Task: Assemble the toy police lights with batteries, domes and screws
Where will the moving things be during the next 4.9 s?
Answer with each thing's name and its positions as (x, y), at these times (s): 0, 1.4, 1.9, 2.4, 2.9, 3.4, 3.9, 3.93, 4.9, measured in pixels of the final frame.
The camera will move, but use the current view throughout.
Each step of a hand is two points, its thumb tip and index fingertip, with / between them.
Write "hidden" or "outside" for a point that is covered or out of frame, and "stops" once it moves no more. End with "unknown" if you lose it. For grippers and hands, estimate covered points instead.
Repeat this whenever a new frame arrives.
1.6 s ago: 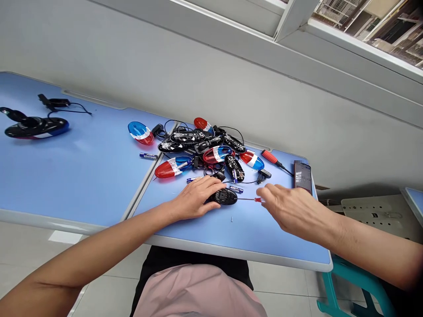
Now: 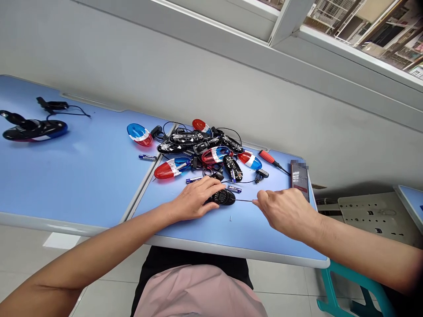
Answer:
small screwdriver with clear and red handle: (252, 201) (315, 159) (281, 165) (278, 166) (270, 167) (267, 166) (265, 165) (264, 165) (271, 170)
black oval toy police light with red-blue dome: (221, 197) (222, 200) (224, 196) (229, 195) (217, 203) (229, 207) (224, 210) stops
left hand: (218, 203)/(227, 188) (215, 209)/(229, 184) (212, 205)/(223, 182) (228, 199)/(230, 187) (219, 210)/(228, 193) (234, 226)/(237, 199) (185, 190)/(189, 184) (184, 188)/(187, 182) (235, 152)/(236, 153)
right hand: (257, 201)/(267, 205) (325, 161)/(308, 164) (290, 169)/(280, 169) (285, 171)/(275, 173) (279, 170)/(268, 174) (275, 168)/(266, 170) (267, 168)/(264, 166) (267, 168)/(264, 166) (276, 172)/(270, 171)

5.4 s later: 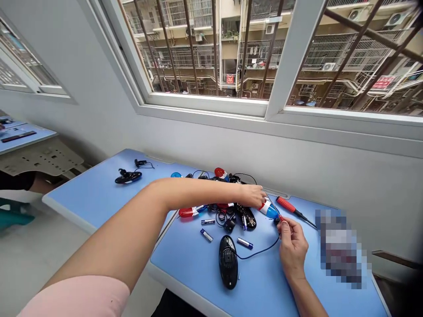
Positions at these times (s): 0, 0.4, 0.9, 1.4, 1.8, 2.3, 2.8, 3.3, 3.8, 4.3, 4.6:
small screwdriver with clear and red handle: (280, 218) (277, 220) (279, 219) (276, 222) (240, 260) (282, 290) (279, 268) (268, 270) stops
small black mounting clamp: hidden hidden hidden (226, 227) (212, 232) (221, 251) (214, 263) (215, 261) (214, 262) (214, 258) (214, 258)
black oval base with white patches: (246, 217) (246, 217) (246, 217) (246, 217) (246, 217) (246, 217) (246, 217) (246, 217) (246, 217) (245, 214) (256, 216)
small silver screw: (239, 276) (239, 276) (239, 276) (239, 276) (239, 276) (239, 276) (242, 272) (245, 269) (258, 249) hidden hidden
left hand: (254, 205)/(251, 207) (253, 204)/(249, 208) (252, 200)/(251, 205) (229, 226)/(231, 224) (220, 235)/(213, 231) (214, 246)/(223, 256) (210, 255)/(216, 263) (211, 252)/(218, 260) (213, 252)/(218, 262) (213, 249)/(219, 257) (214, 248)/(219, 256)
right hand: (283, 221)/(280, 219) (279, 221)/(277, 219) (282, 221)/(278, 219) (280, 224)/(280, 214) (236, 279)/(247, 255) (287, 307)/(287, 283) (271, 286)/(270, 270) (249, 269)/(245, 267) (259, 249)/(258, 248) (247, 222)/(248, 205) (257, 223)/(259, 210)

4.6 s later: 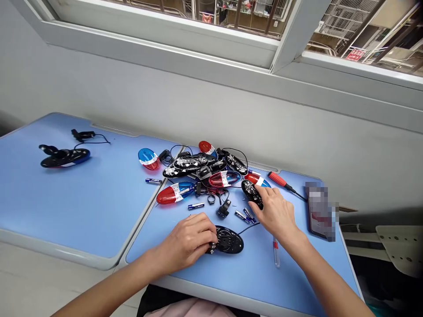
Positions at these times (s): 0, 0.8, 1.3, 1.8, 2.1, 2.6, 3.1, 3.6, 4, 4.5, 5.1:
black oval toy police light with red-blue dome: (227, 240) (227, 240) (225, 241) (225, 241) (225, 241) (225, 241) (225, 241) (225, 241) (227, 232) (226, 249) (226, 249)
small black mounting clamp: (211, 247) (210, 247) (199, 241) (208, 240) (210, 239) (221, 242) (229, 239) (222, 234) (213, 232) (213, 234) (215, 239)
left hand: (209, 237)/(216, 245) (205, 237)/(216, 244) (201, 239)/(211, 238) (208, 242)/(218, 233) (214, 241)/(214, 245) (212, 241)/(221, 238) (220, 242)/(228, 241) (218, 237)/(225, 238) (209, 235)/(216, 235) (206, 238)/(216, 237) (209, 242)/(218, 242)
right hand: (253, 201)/(255, 188) (243, 204)/(244, 207) (239, 206)/(239, 205) (242, 207)/(236, 204) (238, 213)/(235, 215) (233, 253)/(222, 244) (238, 239)/(231, 236) (233, 281)/(224, 278) (246, 249)/(241, 245) (249, 221)/(244, 216) (215, 195)/(210, 196)

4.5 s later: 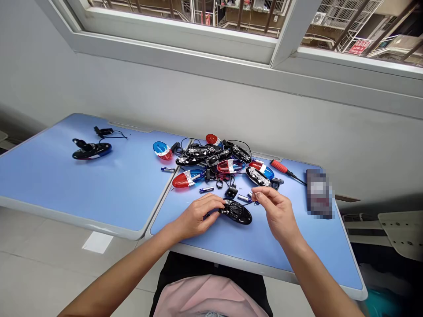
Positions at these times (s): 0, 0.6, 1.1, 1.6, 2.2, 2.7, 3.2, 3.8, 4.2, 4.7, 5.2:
small black mounting clamp: (224, 209) (226, 212) (235, 207) (233, 191) (242, 219) (231, 204) (234, 200) (233, 202) (237, 203) (239, 205) (239, 206)
left hand: (218, 212)/(227, 210) (221, 215)/(229, 214) (232, 209)/(240, 208) (230, 192)/(236, 189) (236, 220)/(244, 222) (229, 205)/(236, 202) (232, 201)/(237, 199) (233, 205)/(235, 206) (235, 204)/(237, 207) (237, 207)/(240, 203) (239, 209)/(241, 207)
right hand: (255, 193)/(251, 192) (224, 177)/(220, 179) (233, 174)/(228, 175) (214, 241)/(202, 241) (228, 237)/(223, 244) (251, 220)/(248, 221) (248, 209)/(245, 210) (247, 213)/(243, 214) (248, 209)/(242, 206) (244, 205)/(238, 204) (242, 205)/(242, 206)

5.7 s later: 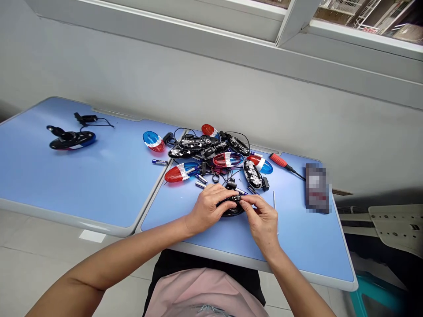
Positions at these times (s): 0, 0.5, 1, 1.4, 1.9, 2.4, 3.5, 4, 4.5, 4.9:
small black mounting clamp: (237, 199) (238, 191) (234, 185) (232, 184) (232, 184) (229, 183) (237, 192) (239, 196) (236, 196) (235, 201)
left hand: (236, 202)/(239, 195) (238, 193)/(240, 186) (236, 187)/(238, 185) (234, 187)/(238, 184) (232, 189)/(238, 183) (228, 188)/(236, 180) (235, 195)/(239, 176) (232, 203)/(237, 194) (234, 205)/(236, 196) (234, 205)/(237, 202)
right hand: (243, 200)/(238, 201) (247, 198)/(240, 196) (246, 189)/(230, 188) (241, 186)/(228, 186) (237, 190)/(226, 188) (234, 190)/(220, 186) (240, 198)/(237, 199) (246, 199)/(242, 202) (244, 201)/(237, 205) (260, 212)/(258, 206)

